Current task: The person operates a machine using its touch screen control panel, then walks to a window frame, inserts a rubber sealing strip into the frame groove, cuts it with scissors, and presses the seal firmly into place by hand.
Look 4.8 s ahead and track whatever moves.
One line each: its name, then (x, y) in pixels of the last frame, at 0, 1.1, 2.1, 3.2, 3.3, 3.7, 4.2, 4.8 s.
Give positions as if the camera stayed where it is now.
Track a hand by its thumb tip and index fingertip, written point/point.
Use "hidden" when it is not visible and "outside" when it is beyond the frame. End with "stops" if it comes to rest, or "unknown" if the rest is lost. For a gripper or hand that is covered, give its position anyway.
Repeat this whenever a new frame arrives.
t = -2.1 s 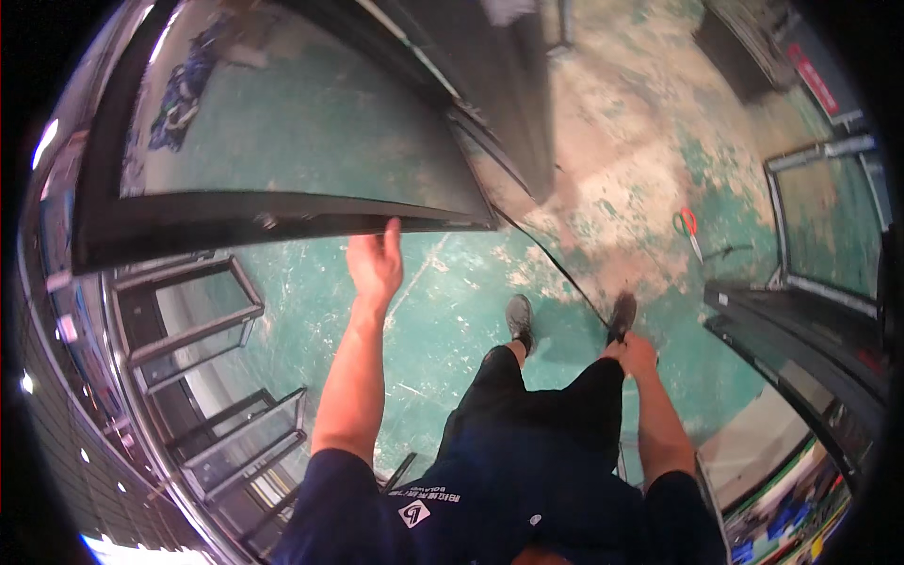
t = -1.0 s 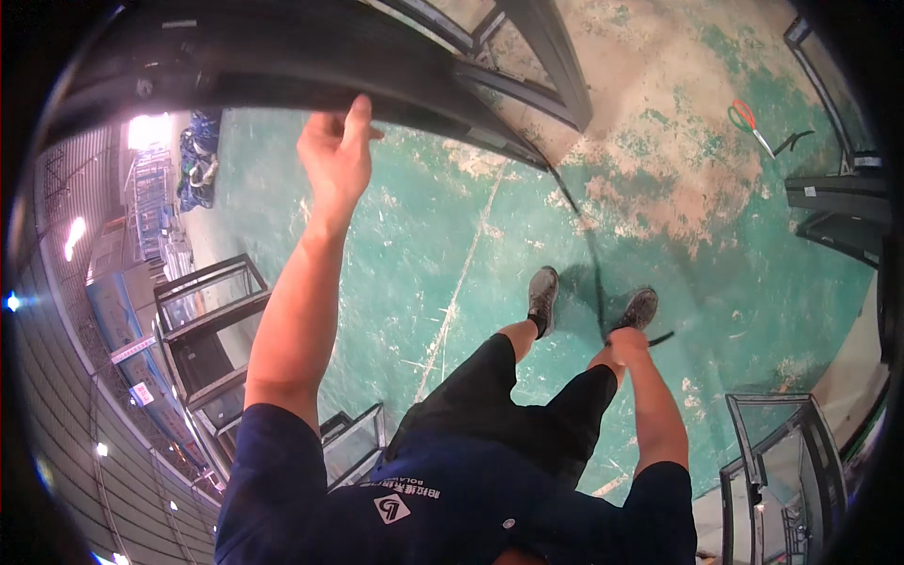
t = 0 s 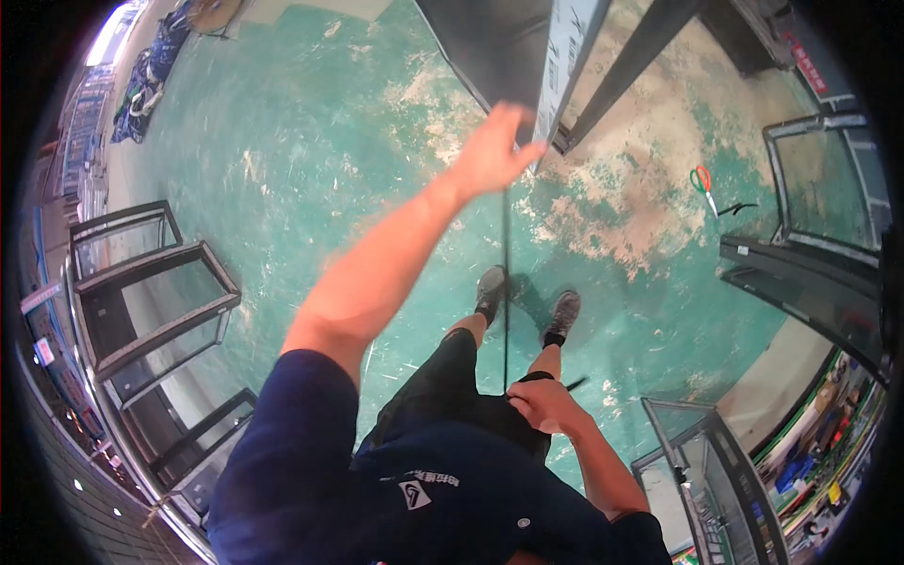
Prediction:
long black rubber sealing strip: (506, 311) (281, 230) (383, 367) (303, 419) (383, 421) (705, 196) (829, 250) (822, 278)
dark-framed window screen sash: (516, 49) (516, 49) (516, 49) (516, 49) (516, 49) (516, 49) outside hidden
dark-framed window screen sash: (808, 314) (808, 314) (808, 314) (808, 314) (808, 314) (808, 314) (808, 314) (866, 390)
left hand: (540, 155)/(522, 124) (280, 299)/(300, 296) (231, 302)/(234, 290) (123, 461)/(116, 449) (166, 489)/(157, 482) (283, 361)/(272, 356) (508, 75)/(483, 78) (546, 93)/(532, 98)
right hand: (512, 401)/(513, 397) (365, 344)/(361, 312) (727, 273)/(721, 270) (790, 257)/(792, 261) (775, 233)/(776, 232) (756, 176)/(750, 177) (852, 282)/(851, 288) (868, 366)/(875, 365)

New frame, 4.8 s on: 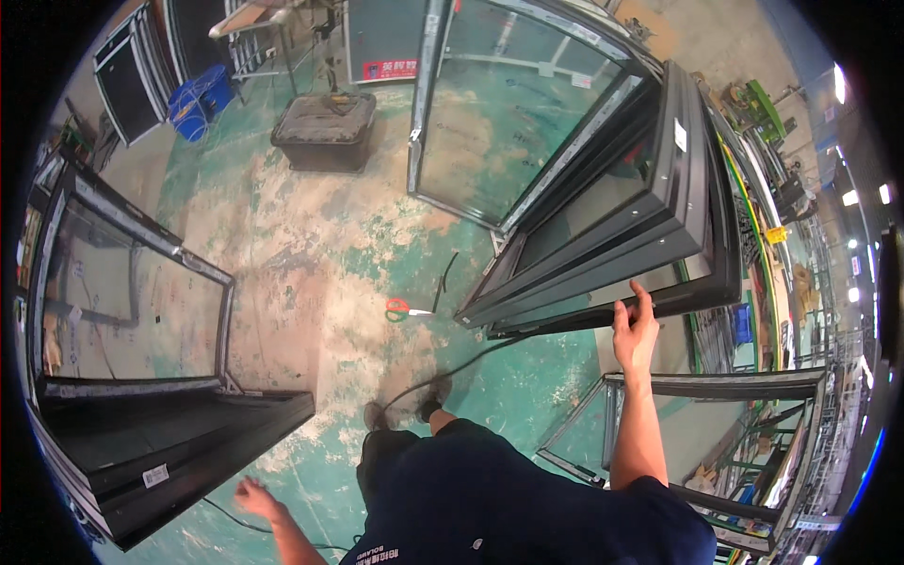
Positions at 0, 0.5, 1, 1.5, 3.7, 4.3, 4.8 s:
long black rubber sealing strip: (466, 363) (551, 354) (618, 347) (674, 314) (609, 296) (578, 308) (607, 303)
dark-framed window screen sash: (671, 261) (665, 254) (676, 273) (676, 273) (676, 273) (677, 257) (650, 218)
left hand: (245, 475)/(246, 476) (586, 136)/(587, 156) (611, 113)/(604, 135) (601, 143)/(581, 146) (498, 303)/(486, 300) (600, 340)/(587, 343) (614, 322)/(609, 326)
right hand: (619, 305)/(632, 283) (669, 328)/(678, 320) (640, 299)/(635, 286) (696, 262)/(659, 219) (657, 186)/(648, 173) (667, 333)/(667, 323) (660, 274)/(659, 283)

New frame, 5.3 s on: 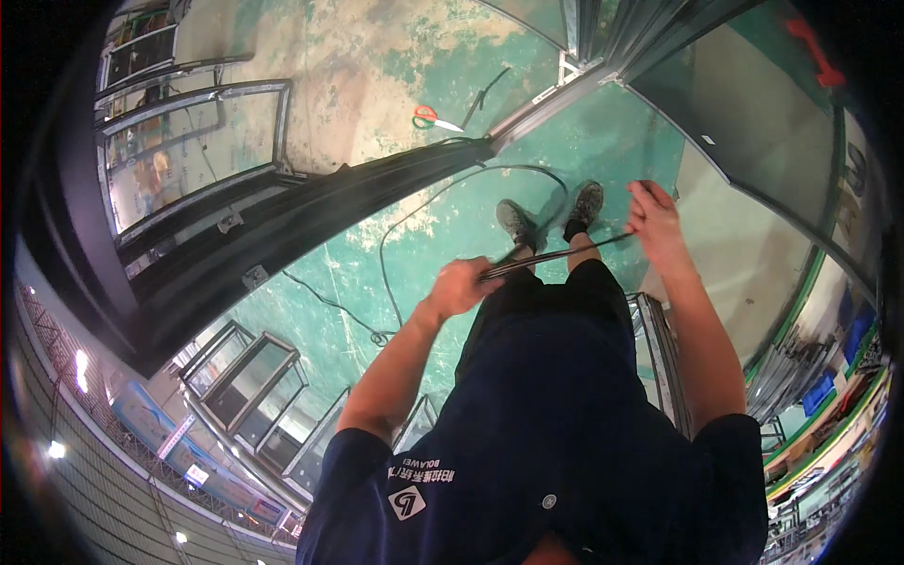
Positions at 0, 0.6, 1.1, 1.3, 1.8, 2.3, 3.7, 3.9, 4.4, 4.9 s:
long black rubber sealing strip: (544, 257) (453, 273) (511, 186) (529, 158) (535, 142) (538, 142) (519, 120) (523, 122) (518, 135) (528, 133)
left hand: (497, 287)/(487, 278) (436, 359)/(434, 358) (413, 244)/(407, 244) (450, 220)/(448, 216) (489, 177)/(482, 179) (505, 167)/(503, 170) (492, 138)/(486, 134) (494, 140)/(489, 133) (491, 144)/(491, 137) (561, 147)/(558, 128)
right hand: (632, 188)/(627, 194) (577, 349)/(586, 350) (610, 171)/(607, 173) (593, 116)/(591, 120) (586, 88)/(584, 93) (589, 91)/(586, 99) (593, 106)/(593, 86) (592, 107)/(591, 87) (587, 116)/(582, 97) (577, 128)/(573, 101)

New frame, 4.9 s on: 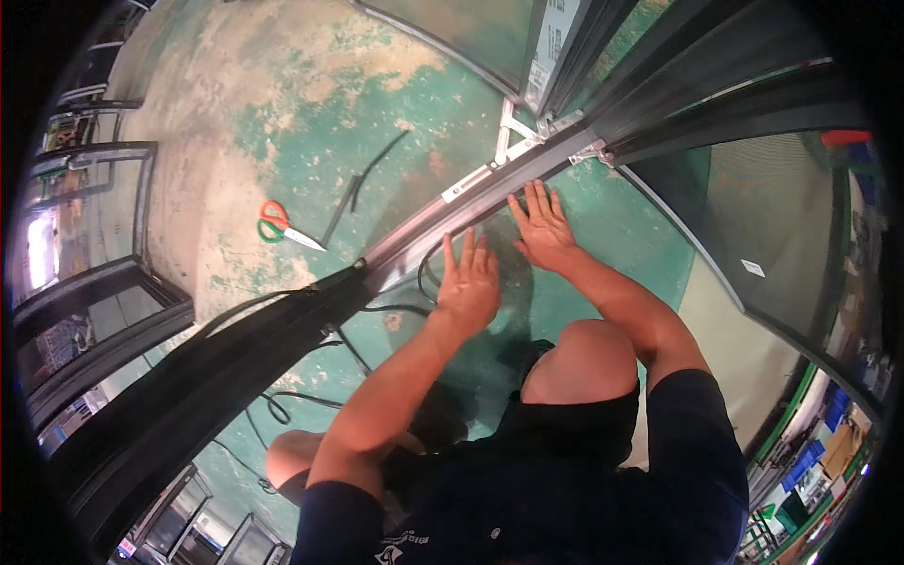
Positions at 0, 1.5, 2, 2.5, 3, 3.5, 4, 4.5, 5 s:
long black rubber sealing strip: (431, 257) (427, 266) (408, 270) (407, 275) (397, 275) (401, 279) (390, 288) (378, 293) (368, 292)
left hand: (490, 285)/(486, 248) (491, 280)/(472, 236) (466, 296)/(445, 253) (461, 301)/(435, 263) (432, 303)/(405, 268) (398, 289)/(396, 284) (396, 309)/(384, 298) (380, 325)/(376, 312) (371, 319)/(369, 311)
right hand: (519, 242)/(515, 195) (494, 244)/(475, 219) (485, 253)/(461, 232) (464, 259)/(452, 244) (467, 264)/(445, 241) (430, 284)/(411, 265) (417, 292)/(401, 273) (403, 301)/(389, 283) (390, 314)/(377, 297)

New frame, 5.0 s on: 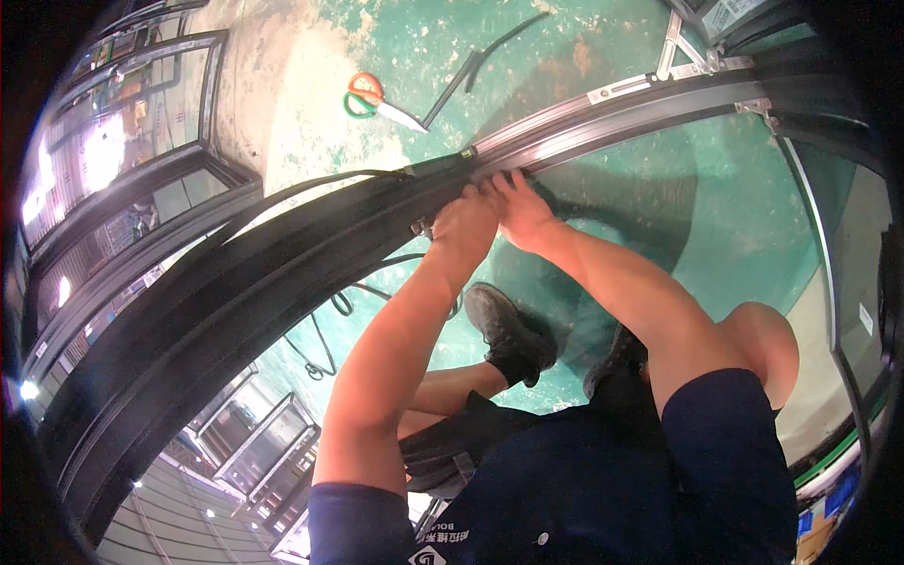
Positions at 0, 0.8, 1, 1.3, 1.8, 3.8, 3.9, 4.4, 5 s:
long black rubber sealing strip: (477, 186) (444, 204) (445, 202) (447, 200) (474, 204) (457, 255) stops
orange and green scissors: (379, 105) (379, 105) (379, 105) (379, 105) (379, 105) (533, 281) (536, 302) (521, 285) (528, 271)
left hand: (476, 218)/(475, 209) (415, 228)/(413, 228) (412, 224)/(410, 223) (412, 222)/(409, 222) (457, 238)/(454, 226) (439, 209)/(432, 204) (444, 207)/(435, 203) (451, 211)/(444, 211) (448, 211)/(442, 212)
right hand: (498, 216)/(485, 194) (495, 212)/(491, 199) (492, 209)/(489, 199) (489, 209)/(486, 198) (442, 120)/(446, 110) (537, 244)/(525, 274) (532, 283)/(530, 314) (518, 281)/(522, 307) (524, 286)/(540, 294)

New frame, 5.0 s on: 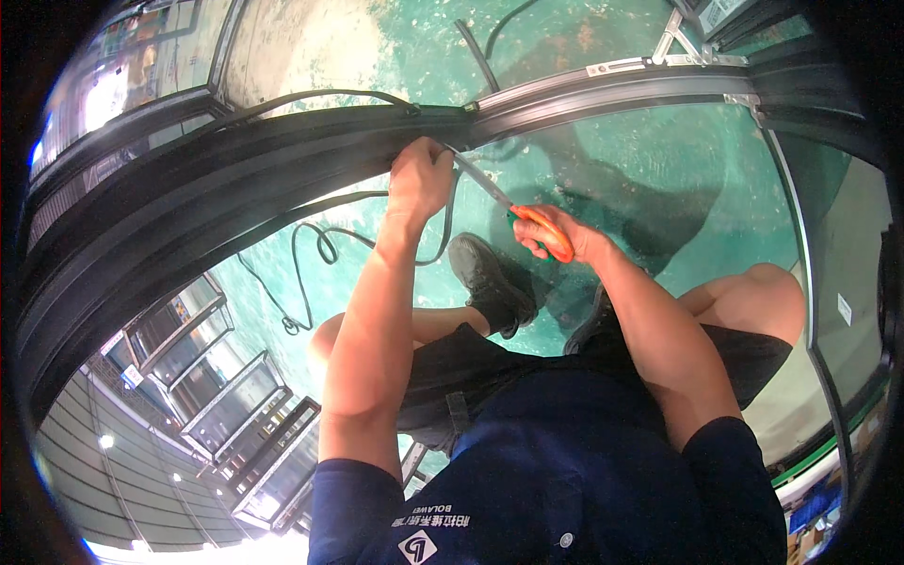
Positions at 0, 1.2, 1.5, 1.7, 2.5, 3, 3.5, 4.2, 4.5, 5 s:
long black rubber sealing strip: (452, 191) (459, 187) (449, 186) (459, 188) (463, 160) (462, 161) (461, 164) (471, 154) stops
orange and green scissors: (516, 210) (537, 240) stops
left hand: (446, 151)/(440, 154) (439, 176)/(438, 174) (436, 187)/(411, 178) (444, 189)/(431, 183) (462, 159)/(459, 162) (463, 159)/(454, 160) (498, 167)/(480, 157) (520, 178)/(482, 148) (514, 180)/(481, 148) (525, 188)/(490, 152)
right hand: (510, 226)/(524, 239) (476, 182)/(459, 162) (477, 201)/(459, 178) (477, 192)/(462, 170) (502, 141)/(495, 135) (499, 145)/(498, 139) (505, 141)/(504, 135) (510, 142)/(506, 135) (522, 160)/(508, 142) (526, 161)/(509, 139)

